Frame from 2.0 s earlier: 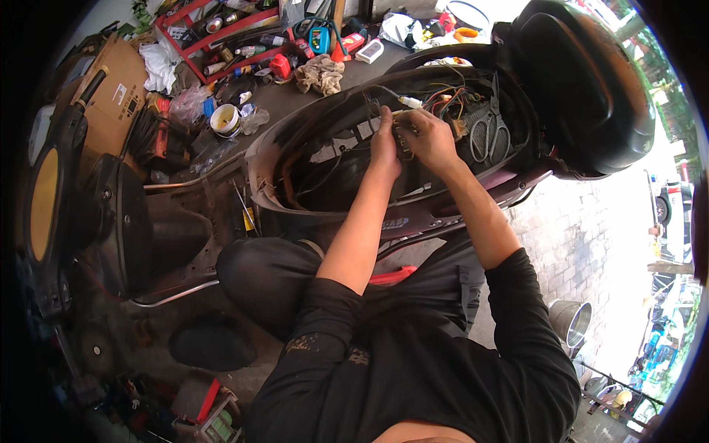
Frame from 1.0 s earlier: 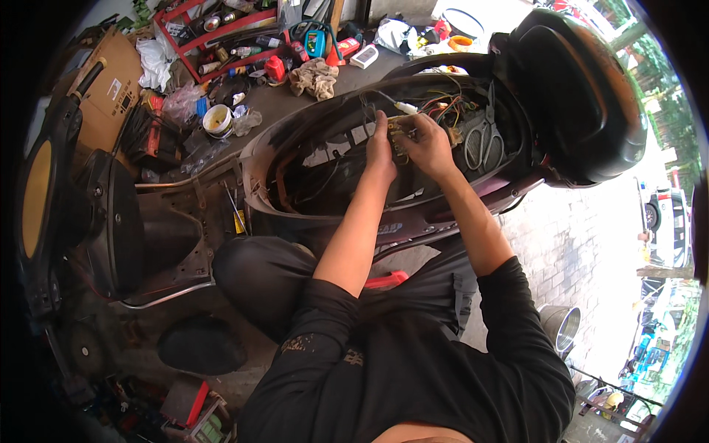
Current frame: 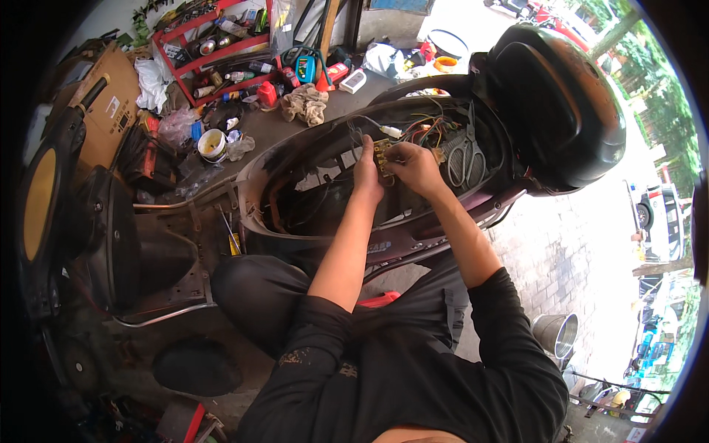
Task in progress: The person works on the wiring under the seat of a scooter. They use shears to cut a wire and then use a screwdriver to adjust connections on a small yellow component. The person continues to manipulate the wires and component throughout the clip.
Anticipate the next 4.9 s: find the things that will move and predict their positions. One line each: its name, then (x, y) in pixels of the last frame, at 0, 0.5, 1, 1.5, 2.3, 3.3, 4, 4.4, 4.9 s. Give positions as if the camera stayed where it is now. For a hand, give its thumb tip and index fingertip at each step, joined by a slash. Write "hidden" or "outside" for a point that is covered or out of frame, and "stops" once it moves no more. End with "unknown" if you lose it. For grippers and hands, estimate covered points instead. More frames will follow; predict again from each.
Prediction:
right hand: (387, 163)/(388, 154) (390, 163)/(385, 152) (388, 165)/(385, 152) (386, 166)/(382, 155) (406, 138)/(404, 134) (389, 172)/(387, 160) stops

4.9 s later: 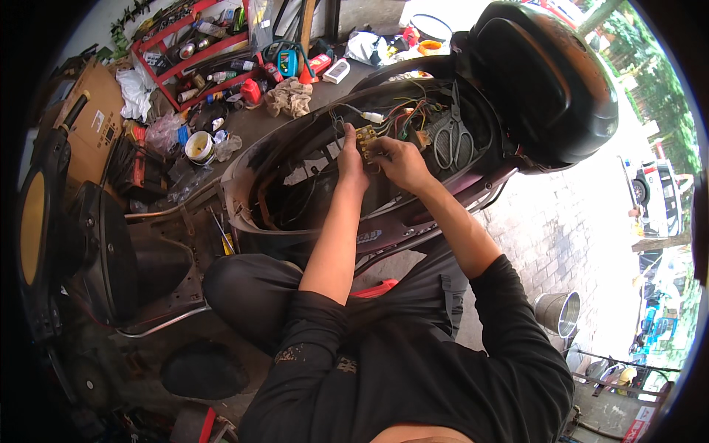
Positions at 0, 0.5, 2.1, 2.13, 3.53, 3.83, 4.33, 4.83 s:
yellow terminal block: (367, 143) (368, 143) (389, 142) (391, 143) (364, 144) (364, 145) (362, 138) (360, 137)
left hand: (345, 125)/(368, 132) (345, 124)/(367, 131) (368, 121)/(389, 134) (368, 122)/(390, 134) (350, 136)/(357, 135) (356, 135)/(361, 134) (356, 125)/(363, 127) (352, 124)/(358, 127)
right hand: (377, 159)/(370, 147) (375, 161)/(370, 148) (208, 205)/(209, 217) (207, 207)/(208, 219) (389, 142)/(378, 124) (387, 128)/(377, 115) (383, 127)/(379, 120) (384, 131)/(381, 122)

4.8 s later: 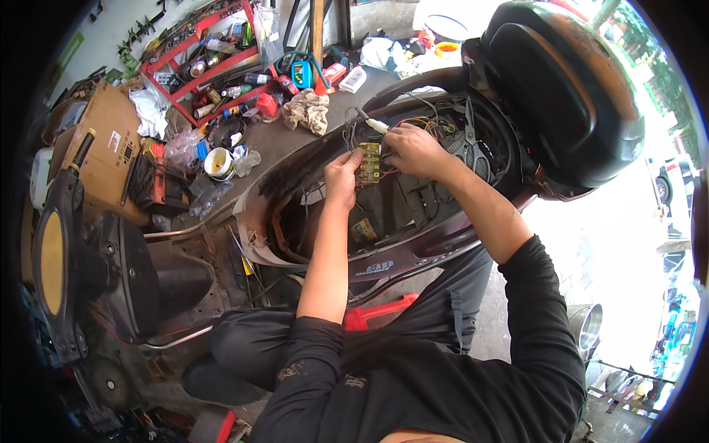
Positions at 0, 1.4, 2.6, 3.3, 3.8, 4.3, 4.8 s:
yellow terminal block: (369, 163) (369, 163) (352, 174) (357, 191) stops
left hand: (360, 149)/(367, 152) (359, 150)/(366, 153) (336, 151)/(347, 155) (348, 164)/(355, 171) (347, 167)/(358, 173) (330, 165)/(347, 170) (326, 167)/(343, 175)
right hand: (393, 157)/(390, 147) (389, 166)/(387, 157) (370, 163)/(379, 146) (367, 190)/(366, 185) (369, 187)/(374, 190) (369, 192)/(368, 190) (370, 188)/(369, 194)

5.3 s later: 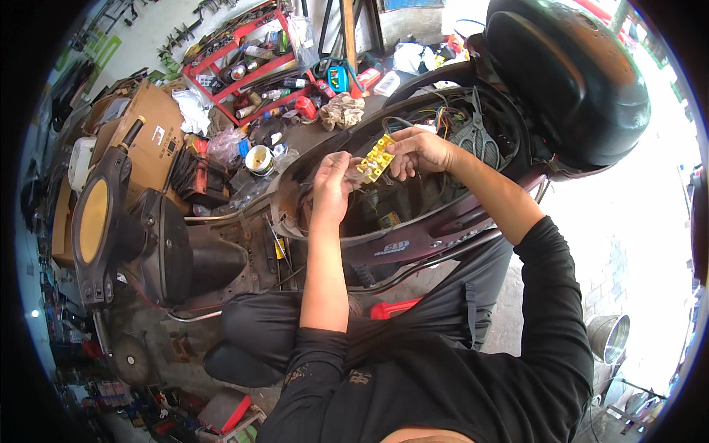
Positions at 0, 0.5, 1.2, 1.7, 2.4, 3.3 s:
yellow terminal block: (377, 158) (381, 158) (376, 174) (380, 182) (379, 177) (374, 188)
short yellow wire: hidden (350, 198) (330, 204) stops
left hand: (346, 157)/(348, 156) (358, 162)/(356, 162) (357, 182)/(359, 180) (359, 191)/(364, 184) (361, 187)/(367, 181) (353, 197)/(361, 192)
right hand: (388, 147)/(386, 155) (390, 147)/(394, 155) (385, 165)/(392, 174) (388, 177)/(397, 186) (383, 173)/(392, 182) (383, 182)/(388, 189)

